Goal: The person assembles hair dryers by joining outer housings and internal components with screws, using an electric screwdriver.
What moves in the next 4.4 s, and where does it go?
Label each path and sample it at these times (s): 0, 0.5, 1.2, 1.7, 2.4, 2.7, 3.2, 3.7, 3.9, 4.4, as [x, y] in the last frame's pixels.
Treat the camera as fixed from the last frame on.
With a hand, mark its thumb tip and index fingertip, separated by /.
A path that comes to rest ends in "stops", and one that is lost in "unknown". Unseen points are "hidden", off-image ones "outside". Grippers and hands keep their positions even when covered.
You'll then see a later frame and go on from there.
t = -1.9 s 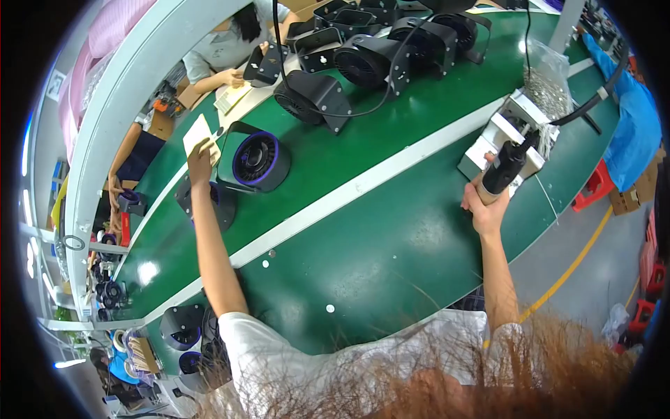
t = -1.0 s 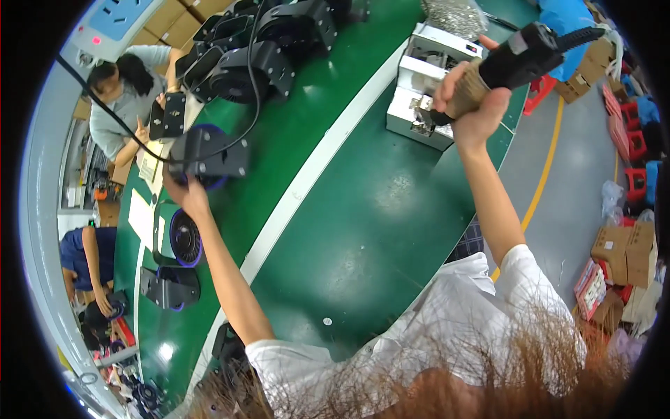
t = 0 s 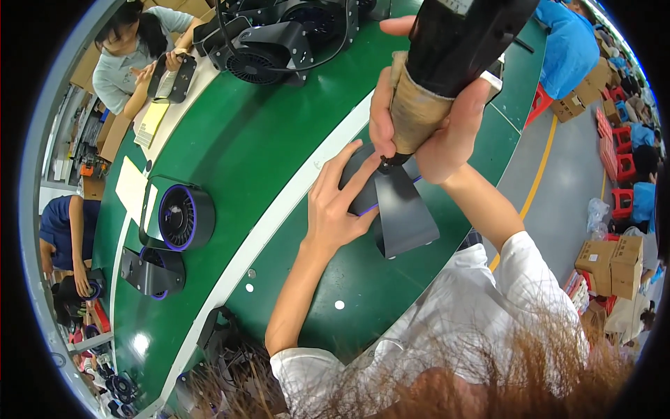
black electric screwdriver with taped grip: [440, 63] [470, 86] [490, 51] [450, 40] [474, 73] [454, 82] [461, 81] [492, 45] [471, 40] [455, 27]
dark fan housing with purple rim and bracket: [387, 199] [391, 198] [386, 144] [388, 142] [302, 123] [209, 158] stops
dark fan housing with purple rim and bracket: [267, 54] [267, 54] [267, 54] [267, 54] [267, 54] [267, 54] [258, 61] [318, 65] [387, 109] [410, 142]
left hand: [371, 200]/[378, 155] [375, 189]/[370, 147] [375, 162]/[411, 166] [389, 163]/[420, 165] [259, 136]/[268, 137] [146, 133]/[149, 136] [230, 80]/[213, 59] [251, 97]/[233, 71] [352, 133]/[345, 102] [399, 150]/[393, 115]
right hand: [510, 85]/[378, 36] [526, 117]/[387, 44] [522, 51]/[465, 24] [494, 34]/[414, 8] [491, 84]/[448, 57] [464, 94]/[433, 76] [472, 89]/[440, 71] [501, 56]/[477, 28] [483, 50]/[458, 26] [494, 23]/[411, 2]

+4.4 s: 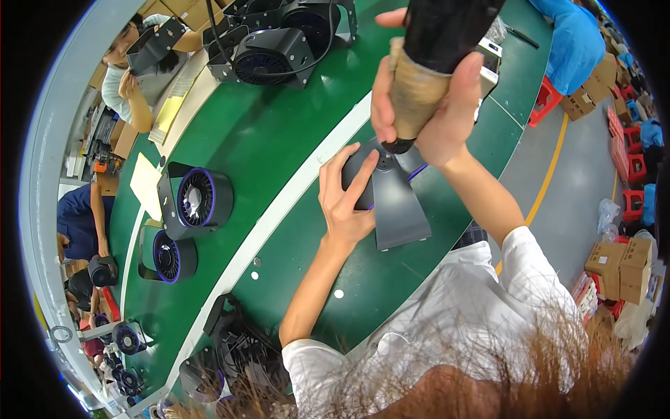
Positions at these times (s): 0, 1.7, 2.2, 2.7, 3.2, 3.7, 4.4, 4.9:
black electric screwdriver with taped grip: [431, 58] [440, 52] [472, 62] [453, 94] [475, 95] [487, 50] [437, 49] [487, 56]
dark fan housing with purple rim and bracket: [387, 194] [387, 160] [384, 139] [234, 124] stops
dark fan housing with purple rim and bracket: [272, 58] [272, 58] [272, 58] [272, 58] [282, 54] [364, 79] [408, 164] [416, 157]
left hand: [388, 187]/[378, 153] [380, 166]/[419, 179] [351, 158]/[376, 160] [161, 144]/[147, 141] [236, 95]/[222, 73] [295, 130]/[270, 111] [392, 164]/[395, 126] [396, 158]/[380, 122]
right hand: [484, 49]/[376, 24] [486, 47]/[399, 30] [506, 75]/[417, 40] [462, 105]/[434, 83] [481, 101]/[451, 75] [496, 64]/[468, 38] [484, 29]/[387, 20] [530, 63]/[449, 28]

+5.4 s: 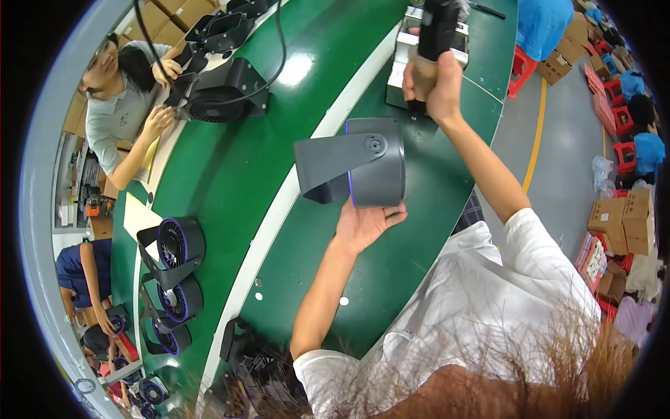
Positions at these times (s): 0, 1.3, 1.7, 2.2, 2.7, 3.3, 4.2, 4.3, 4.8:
black electric screwdriver with taped grip: [432, 47] [439, 67] [429, 79] [436, 83] [460, 38] [426, 26] [381, 54] [392, 48] [447, 35]
dark fan housing with purple rim and bracket: [356, 163] [219, 177] [194, 205] stops
dark fan housing with purple rim and bracket: [225, 92] [225, 92] [225, 92] [212, 114] [318, 111] [385, 165] [390, 164] [391, 164] [370, 133]
left hand: [360, 176]/[399, 179] [208, 184]/[205, 178] [155, 192]/[138, 185] [198, 136]/[178, 116] [281, 144]/[268, 113] [374, 172]/[367, 135] [373, 164]/[365, 123] [370, 159]/[355, 118] [377, 152]/[404, 151]
right hand: [457, 44]/[413, 32] [458, 78]/[415, 50] [400, 105]/[406, 71] [406, 109]/[412, 75] [427, 47]/[442, 20] [384, 50]/[385, 37] [342, 89]/[338, 38] [355, 76]/[357, 43] [422, 42]/[431, 21]

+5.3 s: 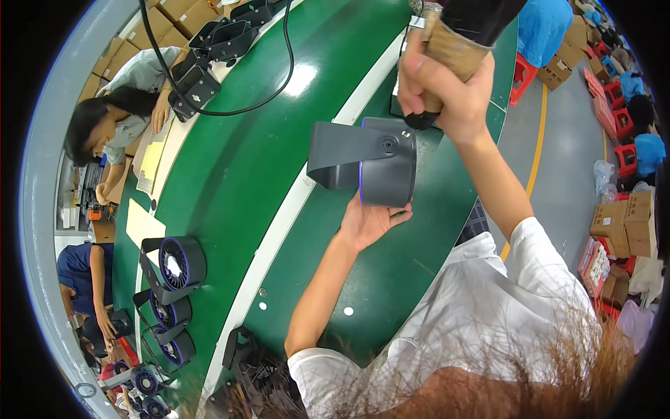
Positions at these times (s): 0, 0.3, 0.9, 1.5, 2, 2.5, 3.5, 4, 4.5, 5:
black electric screwdriver with taped grip: [463, 37] [421, 55] [424, 60] [493, 13] [494, 42] [463, 44] [448, 73] [473, 48] [397, 64] [385, 77]
dark fan housing with purple rim and bracket: [368, 160] [372, 161] [372, 168] [376, 162] [375, 162] [377, 161] [373, 164] [370, 162] [362, 170] [213, 185]
left hand: [373, 179]/[407, 182] [374, 176]/[408, 180] [360, 177]/[405, 192] [393, 178]/[377, 147] [394, 185]/[383, 152] [396, 184]/[384, 153] [399, 188]/[386, 155] [397, 179]/[380, 145] [364, 175]/[341, 141] [242, 181]/[235, 168]
right hand: [410, 63]/[406, 18] [370, 90]/[366, 44] [366, 95]/[363, 32] [461, 5]/outside [451, 38]/[480, 9] [428, 57]/[434, 33] [379, 108]/[391, 107] [402, 82]/[401, 28] [381, 91]/[388, 60] [381, 110]/[388, 69]

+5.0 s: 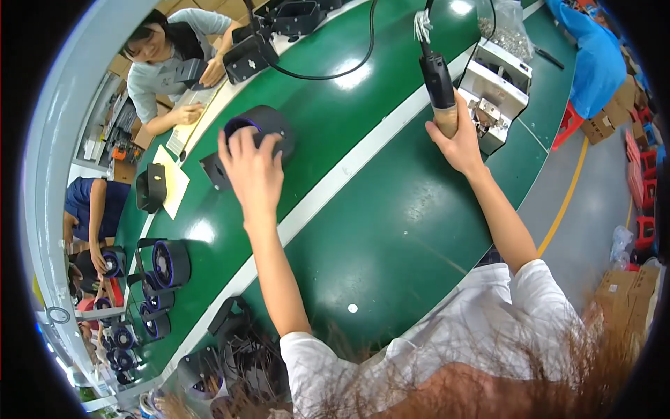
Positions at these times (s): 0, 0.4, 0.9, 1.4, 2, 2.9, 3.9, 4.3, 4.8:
black electric screwdriver with taped grip: [440, 92] [442, 97] [448, 86] [448, 92] [452, 91] [453, 96] stops
left hand: [281, 150]/[278, 135] [315, 153]/[290, 100] [320, 152]/[296, 64] [293, 127]/[286, 52] [243, 203]/[208, 105] [412, 128]/[412, 114] [414, 141]/[415, 127] stops
right hand: [430, 121]/[445, 85] [434, 134]/[443, 101] [434, 130]/[441, 104] [432, 134]/[441, 107] [434, 136]/[442, 110] [646, 252]/[655, 208] [635, 158]/[618, 118] [600, 143]/[580, 108] [575, 104]/[554, 79]

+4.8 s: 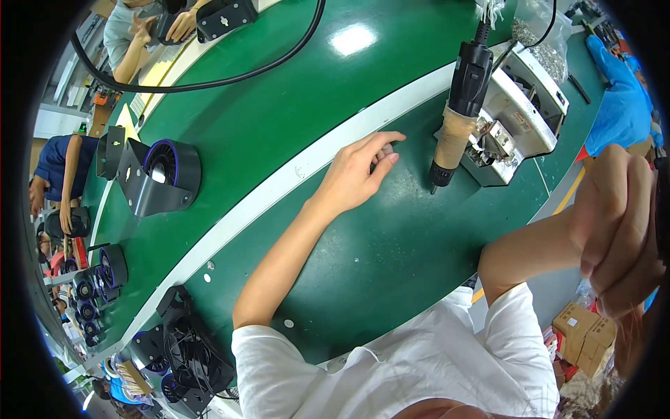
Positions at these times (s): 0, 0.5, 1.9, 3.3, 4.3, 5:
black electric screwdriver with taped grip: [460, 112] [460, 112] [460, 112] [460, 112] [458, 111] [474, 179]
right hand: [646, 282]/[653, 242] [618, 114]/[589, 64] [617, 359]/[622, 329] unknown

